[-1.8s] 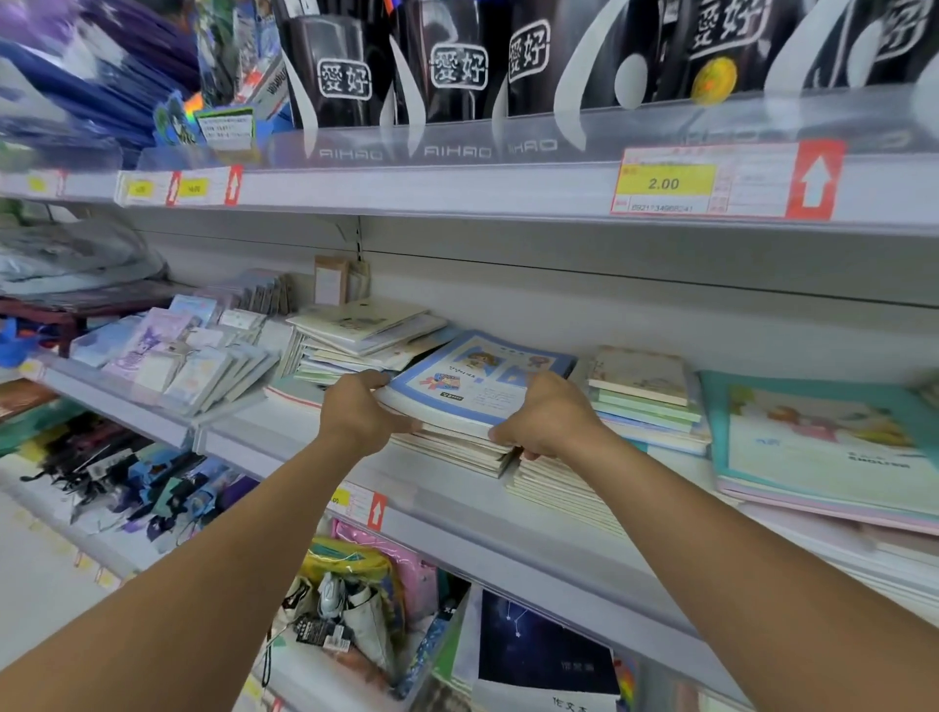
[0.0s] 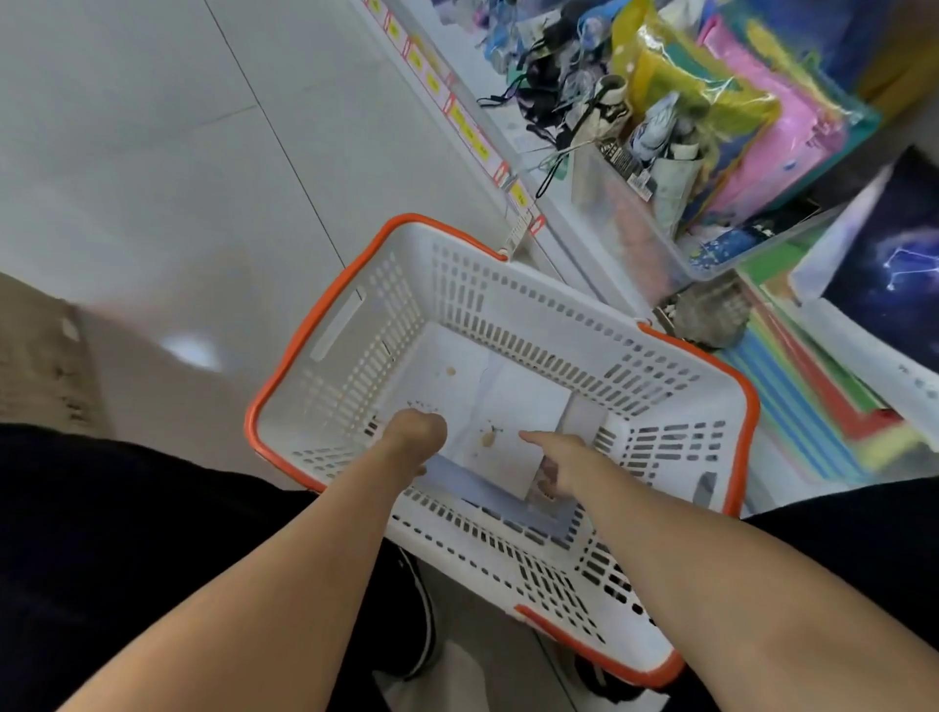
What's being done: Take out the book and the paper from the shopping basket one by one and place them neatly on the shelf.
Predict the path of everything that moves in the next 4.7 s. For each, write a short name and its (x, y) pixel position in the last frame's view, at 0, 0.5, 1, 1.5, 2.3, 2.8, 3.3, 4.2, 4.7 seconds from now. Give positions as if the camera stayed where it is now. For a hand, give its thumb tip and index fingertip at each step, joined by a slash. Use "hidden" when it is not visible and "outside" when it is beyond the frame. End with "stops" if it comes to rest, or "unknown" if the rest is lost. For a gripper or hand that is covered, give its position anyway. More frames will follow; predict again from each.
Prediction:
white notebook with small drawing: (477, 408) (477, 374) (415, 354) (405, 389) (398, 399) (417, 372) (464, 188) hidden hidden
notebook with brown landscape cover: hidden hidden (526, 430) (514, 423) (517, 425) (466, 334) (636, 200) hidden hidden
left hand: (432, 430)/(429, 436) (438, 336)/(432, 388) (405, 396)/(406, 386) (398, 416)/(405, 398) (389, 418)/(385, 398) (429, 359)/(440, 355) (540, 162)/(566, 165) unknown
right hand: (513, 436)/(522, 452) (519, 390)/(506, 374) (563, 457)/(598, 466) (552, 422)/(568, 433) (575, 408)/(589, 398) (505, 391)/(475, 353) (730, 234)/(763, 152) unknown

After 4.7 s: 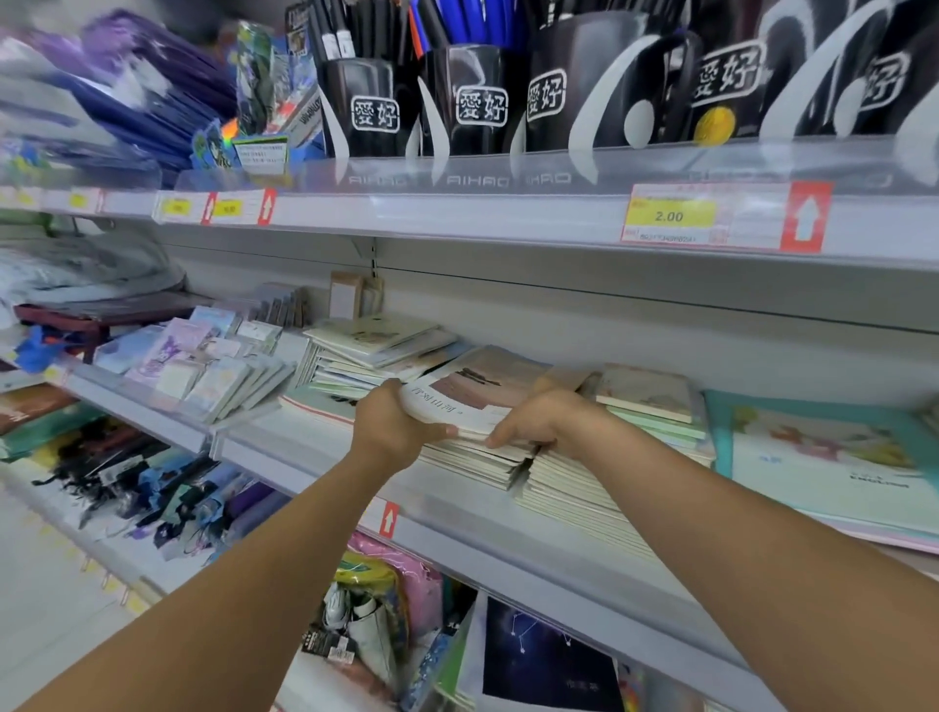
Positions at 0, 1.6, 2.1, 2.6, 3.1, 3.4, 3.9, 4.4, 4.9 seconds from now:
notebook with brown landscape cover: (484, 389) hidden hidden hidden hidden hidden hidden (509, 391) (509, 391)
light blue cloud notebook: outside outside outside outside outside outside outside (194, 682) (253, 415)
left hand: (461, 427)/(412, 393) outside outside outside outside outside outside outside (342, 558)/(322, 549)
right hand: (485, 439)/(524, 407) outside outside outside outside outside outside (307, 661)/(296, 651) (333, 575)/(320, 556)

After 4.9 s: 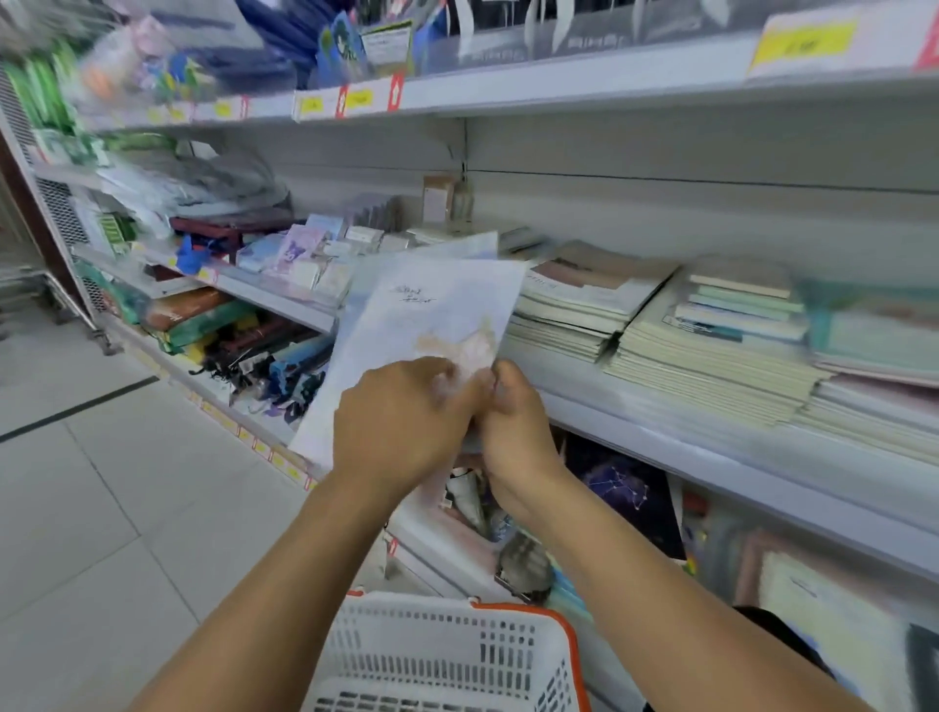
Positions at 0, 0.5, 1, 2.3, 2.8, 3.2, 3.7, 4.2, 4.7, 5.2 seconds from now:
lilac notebook with watercolor cover: (418, 352) (495, 313) (601, 250) hidden hidden hidden hidden (614, 278) hidden hidden
white notebook with green spine: hidden hidden hidden outside outside outside outside (428, 449) (605, 227) (595, 239)
left hand: (483, 361)/(460, 366) (454, 320)/(409, 346) (519, 301)/(509, 275) unknown
right hand: (465, 391)/(456, 375) (554, 308)/(520, 307) (613, 287)/(617, 278) outside/(434, 693) outside outside outside (485, 455)/(470, 429) (608, 251)/(623, 263) (589, 311)/(635, 290)

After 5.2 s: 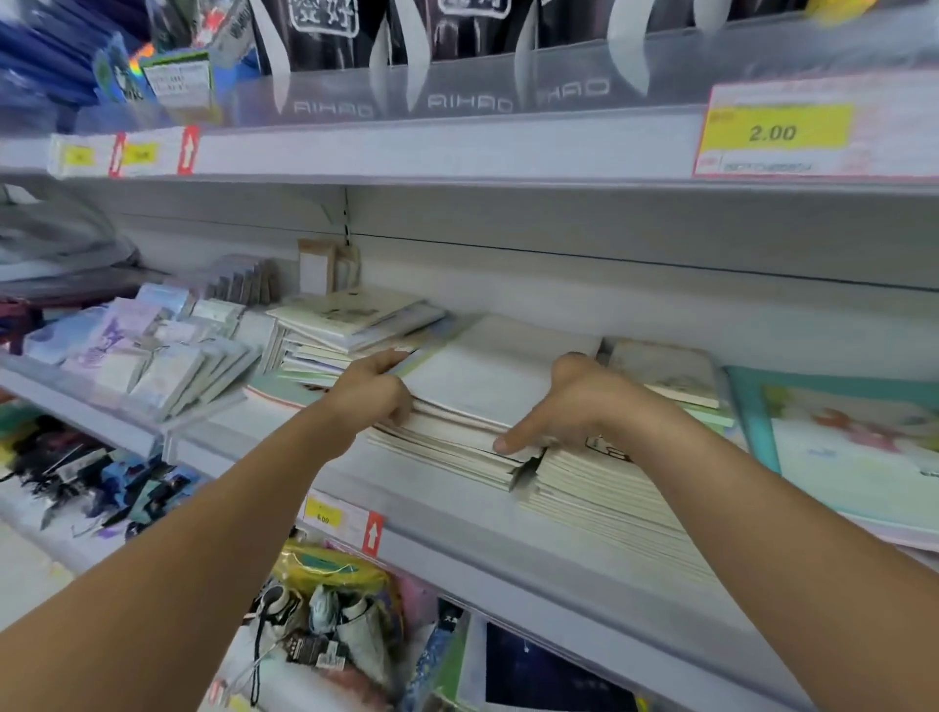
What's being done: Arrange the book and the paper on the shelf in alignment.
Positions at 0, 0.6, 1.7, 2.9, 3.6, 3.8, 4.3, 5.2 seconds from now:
white notebook with green spine: (491, 370) (473, 367) (455, 363) (452, 364) (459, 367) (453, 366) (457, 365) (465, 361)
stack of notebooks: (458, 440) (454, 435) (444, 427) (438, 426) (438, 430) (440, 431) (443, 428) (447, 426)
left hand: (399, 413)/(423, 365) (432, 419)/(407, 385) (326, 337)/(349, 366) (325, 329)/(341, 347) (423, 418)/(402, 403) (424, 419)/(413, 402) (429, 432)/(420, 397) (429, 386)/(409, 344)
right hand: (495, 443)/(551, 407) (489, 326)/(521, 339) (500, 305)/(545, 325) (482, 319)/(495, 358) (476, 456)/(545, 376) (478, 457)/(515, 420) (487, 454)/(534, 378) (467, 444)/(524, 406)

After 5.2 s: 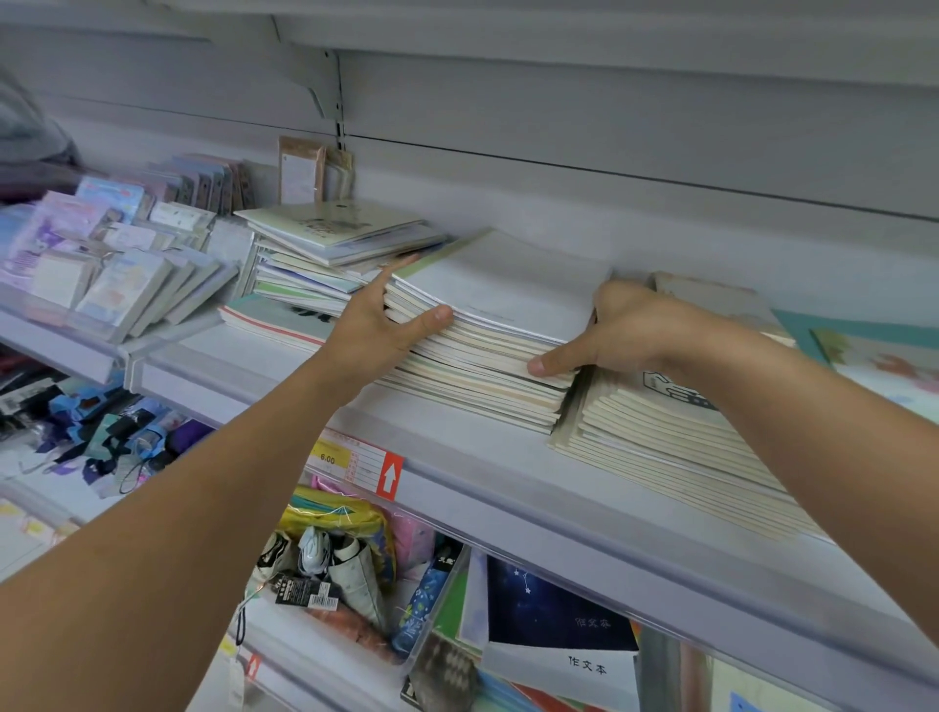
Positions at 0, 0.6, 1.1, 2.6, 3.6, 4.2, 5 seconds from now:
left hand: (459, 310)/(427, 264) (462, 362)/(446, 323) (460, 354)/(440, 324) (458, 373)/(445, 321) (441, 368)/(425, 318) (437, 385)/(427, 331) (447, 378)/(403, 352)
right hand: (514, 376)/(561, 340) (526, 395)/(576, 339) (525, 388)/(571, 334) (522, 390)/(585, 266) (517, 297)/(576, 297) (553, 228)/(539, 275) (514, 416)/(527, 300)

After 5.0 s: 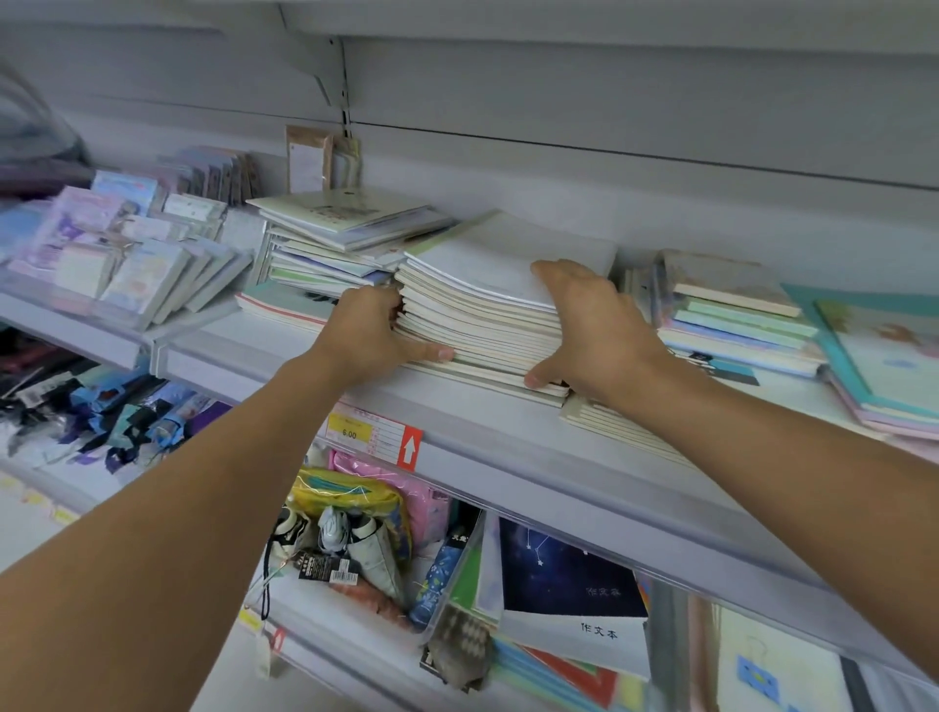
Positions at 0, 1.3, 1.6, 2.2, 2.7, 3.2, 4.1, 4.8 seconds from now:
white notebook with green spine: (506, 257) (511, 261) (504, 261) (516, 260) (511, 263) (507, 265) (511, 270) (515, 279)
stack of notebooks: (484, 330) (477, 326) (484, 329) (495, 336) (491, 337) (489, 338) (488, 346) (514, 349)
left hand: (461, 355)/(416, 332) (433, 373)/(409, 333) (448, 368)/(419, 330) (435, 274)/(435, 288) (417, 231)/(434, 286) (433, 213)/(437, 276) (463, 193)/(471, 214) (397, 251)/(425, 282)
right hand: (526, 391)/(536, 279) (538, 389)/(515, 281) (509, 378)/(538, 266) (593, 191)/(574, 262) (614, 210)/(571, 252) (634, 204)/(563, 245) (621, 204)/(578, 238) (454, 208)/(471, 245)

